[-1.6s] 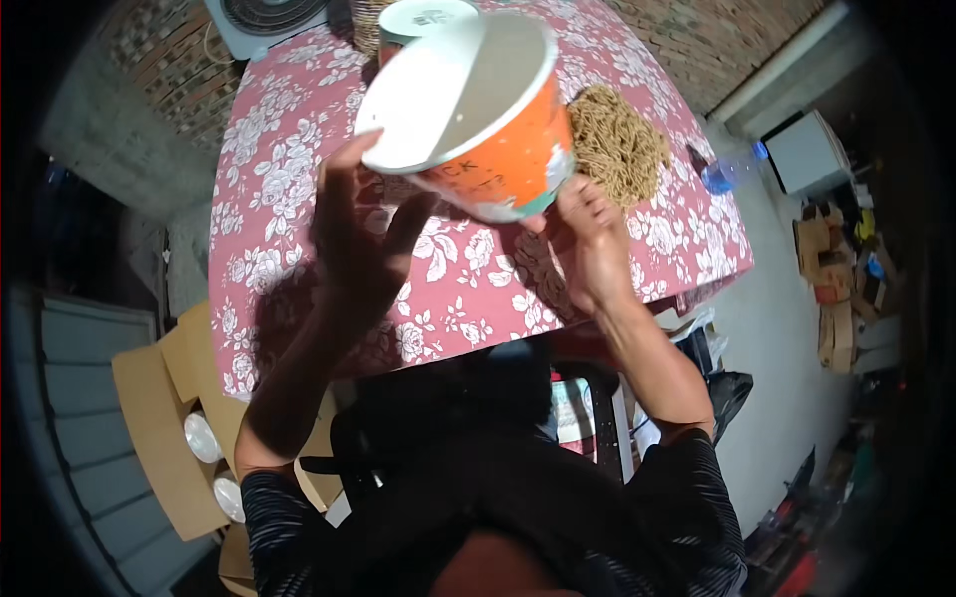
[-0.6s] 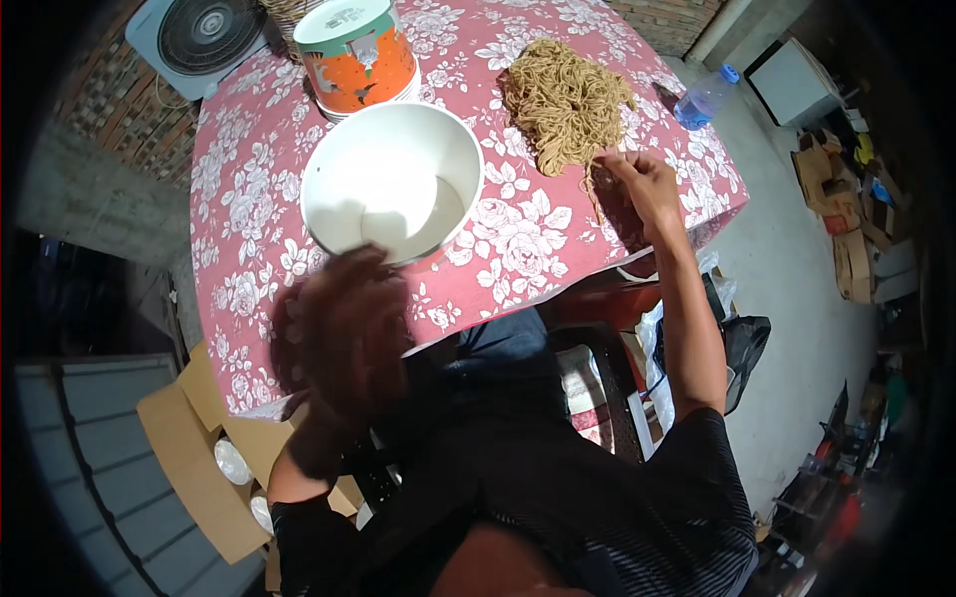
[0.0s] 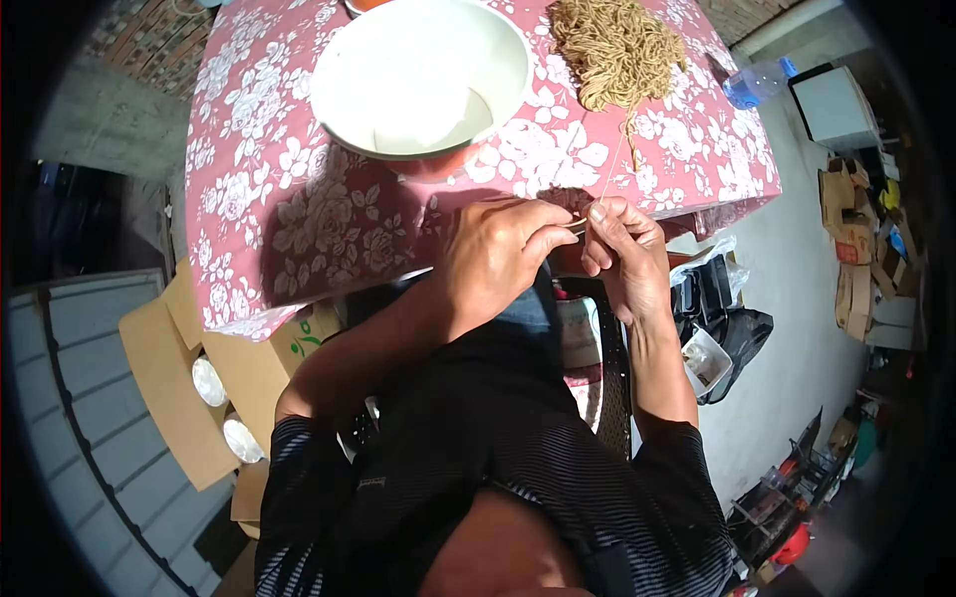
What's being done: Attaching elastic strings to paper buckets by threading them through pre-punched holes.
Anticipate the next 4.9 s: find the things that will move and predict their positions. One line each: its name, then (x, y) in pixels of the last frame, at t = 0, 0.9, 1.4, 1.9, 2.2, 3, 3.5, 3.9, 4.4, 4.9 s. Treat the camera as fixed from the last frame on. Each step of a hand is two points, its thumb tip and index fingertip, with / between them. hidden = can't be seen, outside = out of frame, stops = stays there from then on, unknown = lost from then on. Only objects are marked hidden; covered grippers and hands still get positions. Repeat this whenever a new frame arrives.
orange Halloween paper bucket: (421, 87) (421, 87) (442, 352) (426, 411) (418, 425) (421, 409) (413, 421) (409, 410) (394, 409) (414, 408)
tan elastic string: (600, 197) (562, 186) (574, 278) (464, 369) (462, 411) (473, 401) (473, 400) (477, 402) (484, 395) (490, 409)
left hand: (568, 237)/(562, 212) (478, 212)/(471, 147) (408, 331)/(415, 280) (412, 412)/(411, 394) (415, 434)/(409, 423) (435, 437)/(426, 406) (423, 440)/(430, 420) (439, 433)/(442, 421) (445, 432)/(446, 430) (417, 426)/(425, 420)
right hand: (599, 210)/(586, 216) (567, 241)/(567, 241) (554, 349)/(562, 343) (446, 412)/(444, 410) (450, 439)/(450, 437) (457, 432)/(457, 428) (460, 432)/(459, 428) (460, 433)/(461, 428) (463, 429)/(464, 420) (460, 432)/(453, 412)

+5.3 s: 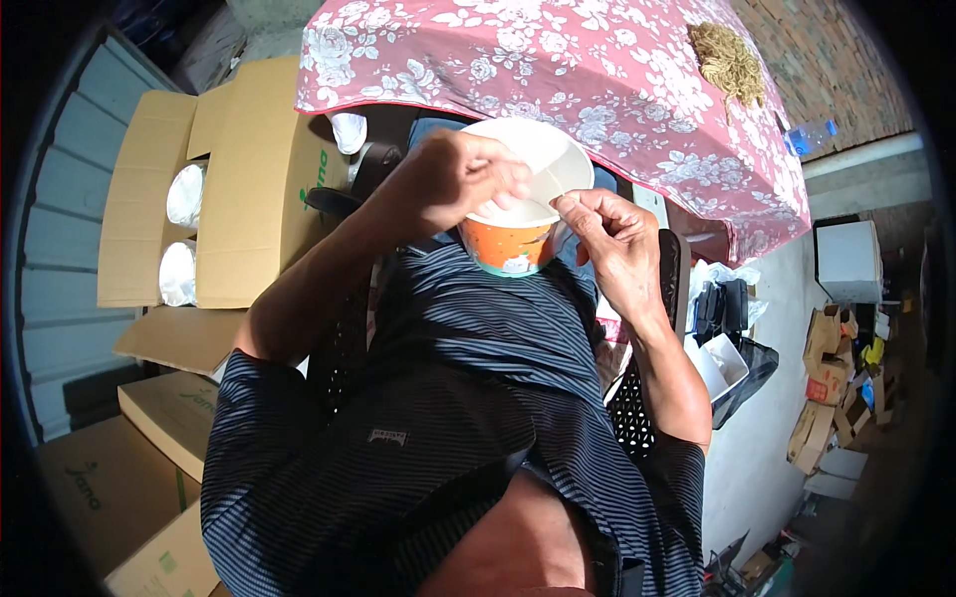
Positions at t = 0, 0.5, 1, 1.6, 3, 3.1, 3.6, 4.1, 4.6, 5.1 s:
orange Halloween paper bucket: (517, 194) (510, 203) (506, 190) (538, 128) stops
tan elastic string: (544, 203) (560, 210) (584, 221) (600, 222) (606, 238) (601, 243) (606, 261) (616, 248) (589, 258) (580, 228)
left hand: (514, 167)/(516, 176) (556, 193)/(553, 194) (550, 159)/(556, 176) (603, 243)/(606, 215) (571, 242)/(575, 253) (559, 243)/(566, 254) (569, 237)/(582, 216) (590, 261)/(583, 269) (567, 259)/(560, 266) (551, 255)/(546, 255)
right hand: (564, 207)/(553, 210) (559, 209)/(550, 215) (593, 232)/(601, 197) (606, 231)/(600, 234) (637, 238)/(630, 244) (633, 242)/(628, 249) (652, 246)/(644, 254) (657, 231)/(647, 239) (627, 263)/(634, 229) (579, 260)/(574, 257)

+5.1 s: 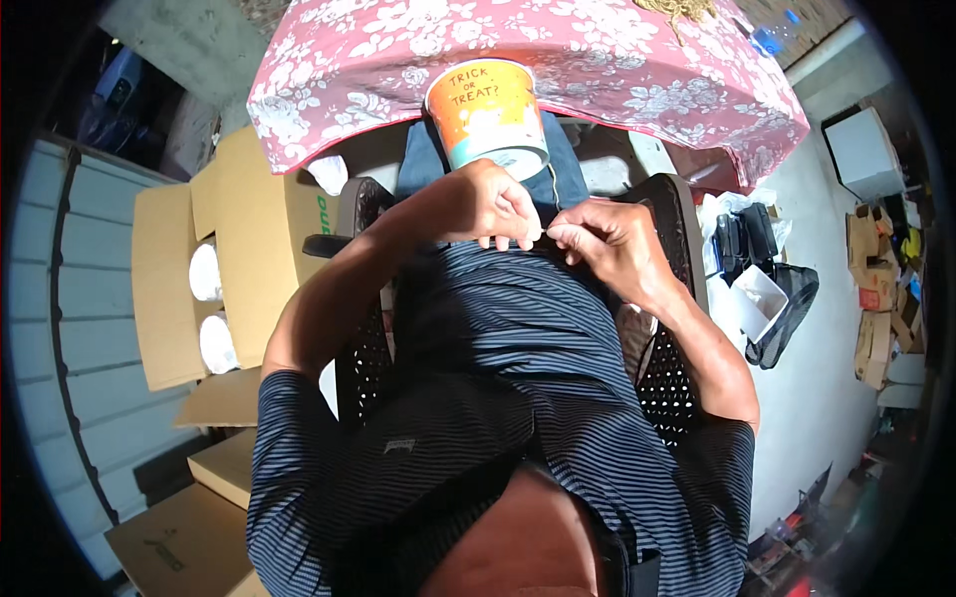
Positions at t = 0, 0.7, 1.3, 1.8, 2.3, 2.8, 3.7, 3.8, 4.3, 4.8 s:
orange Halloween paper bucket: (487, 116) (490, 120) (484, 156) (477, 198) (468, 214) (466, 213) stops
tan elastic string: (551, 201) (562, 212) (559, 197) (513, 158) (525, 195) (521, 198) (503, 173) stops
left hand: (531, 236)/(528, 238) (499, 154)/(499, 152) (493, 124)/(483, 89) (481, 174)/(476, 114) (489, 177)/(493, 156) (485, 177)/(489, 168) (472, 207)/(478, 163) (473, 209)/(480, 165) (478, 212)/(484, 170) (474, 187)/(485, 163)
right hand: (559, 234)/(555, 232) (589, 119)/(573, 123) (535, 89)/(525, 104) (529, 157)/(534, 156) (519, 165)/(524, 162) (518, 174)/(515, 163) (520, 177)/(520, 172) (517, 179)/(514, 172) (518, 185)/(518, 175) (514, 188)/(515, 175)

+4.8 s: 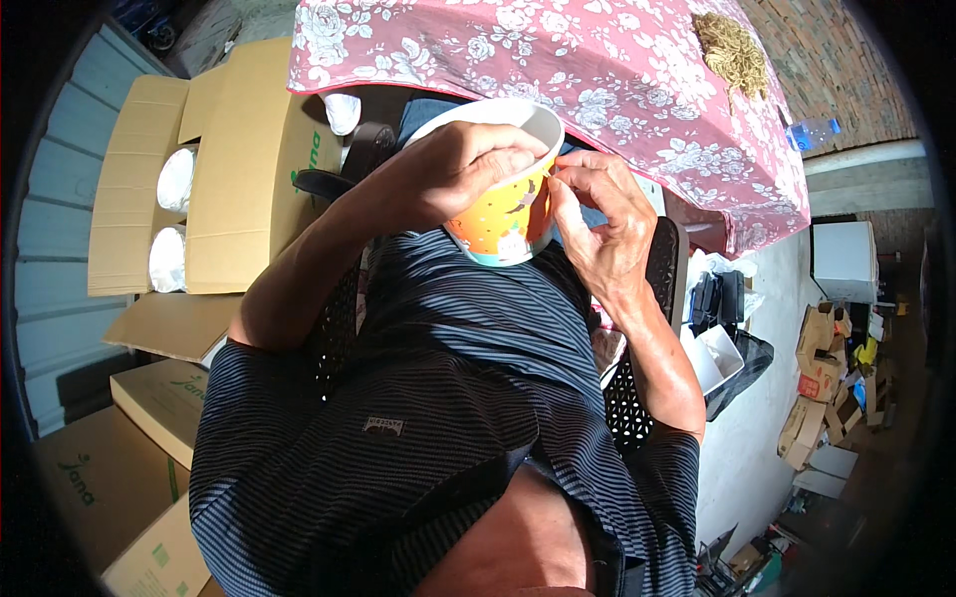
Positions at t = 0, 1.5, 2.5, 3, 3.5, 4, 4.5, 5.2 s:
orange Halloween paper bucket: (500, 188) (503, 186) (506, 191) (506, 190) (569, 216) (622, 204) (603, 195) (605, 193)
tan elastic string: (551, 173) (545, 167) (562, 172) (564, 183) (610, 242) (674, 339) (671, 238) (666, 248)
left hand: (518, 173)/(532, 154) (518, 160)/(514, 161) (577, 150)/(579, 163) (575, 165)/(575, 165) (632, 180)/(631, 195) (650, 285)/(630, 292) (649, 266)/(630, 279) (649, 249)/(633, 269)
right hand: (557, 188)/(565, 177) (558, 192)/(553, 173) (564, 178)/(557, 190) (564, 182)/(555, 190) (624, 261)/(624, 220) (702, 278)/(687, 286) (676, 278)/(667, 245) (652, 276)/(663, 255)

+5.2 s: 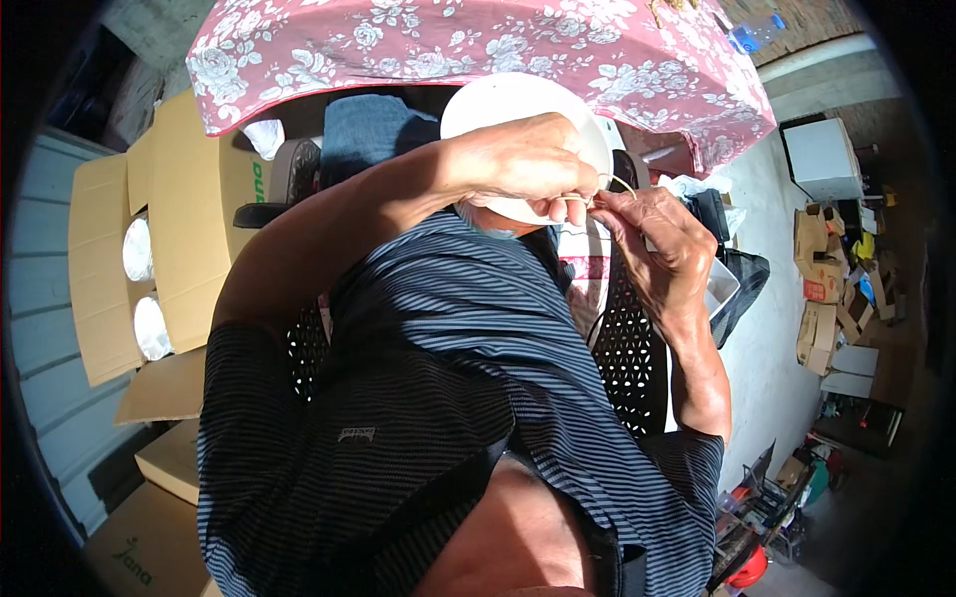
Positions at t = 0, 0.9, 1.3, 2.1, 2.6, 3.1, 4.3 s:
tan elastic string: (609, 182) (608, 194) (593, 207) (596, 214) (604, 219) (594, 209) (599, 203)
left hand: (590, 189)/(579, 214) (585, 195)/(582, 209) (582, 200)/(577, 211) (587, 220)/(601, 196) (588, 216)/(597, 200) (584, 210)/(588, 208) (585, 209)/(586, 210)
right hand: (601, 217)/(607, 191) (616, 219)/(614, 214) (592, 230)/(607, 203) (600, 233)/(594, 245) (619, 215)/(602, 208) (588, 218)/(584, 220) (600, 221)/(598, 212)

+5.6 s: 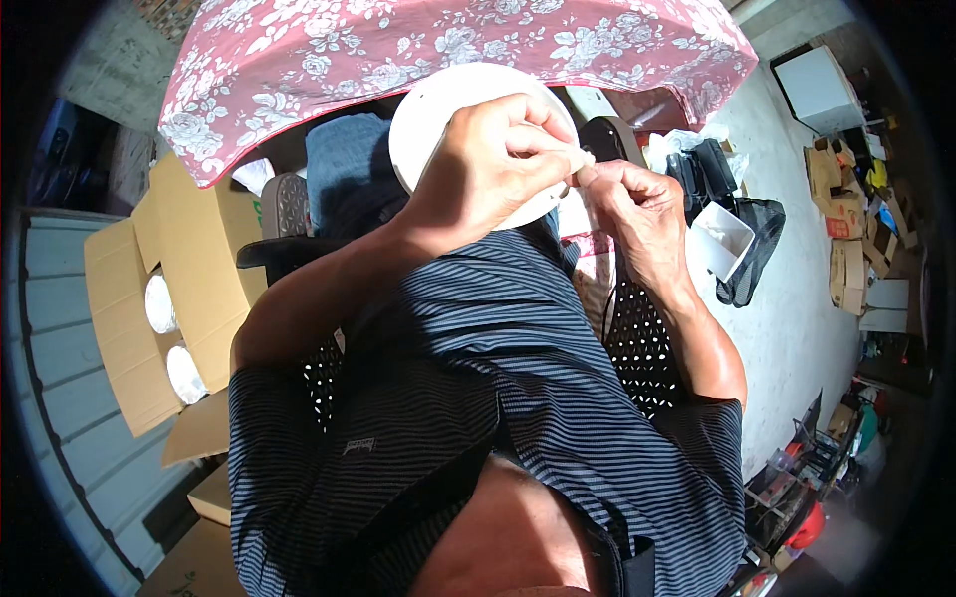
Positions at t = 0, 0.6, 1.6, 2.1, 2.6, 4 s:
left hand: (570, 162)/(565, 148) (564, 147)/(565, 135) (572, 148)/(570, 135) (568, 149)/(563, 133) (563, 146)/(556, 128) (574, 168)/(586, 183)
right hand: (588, 176)/(571, 183) (610, 164)/(592, 166) (591, 166)/(575, 164) (583, 163)/(572, 159) (597, 160)/(592, 164) (577, 181)/(577, 175)

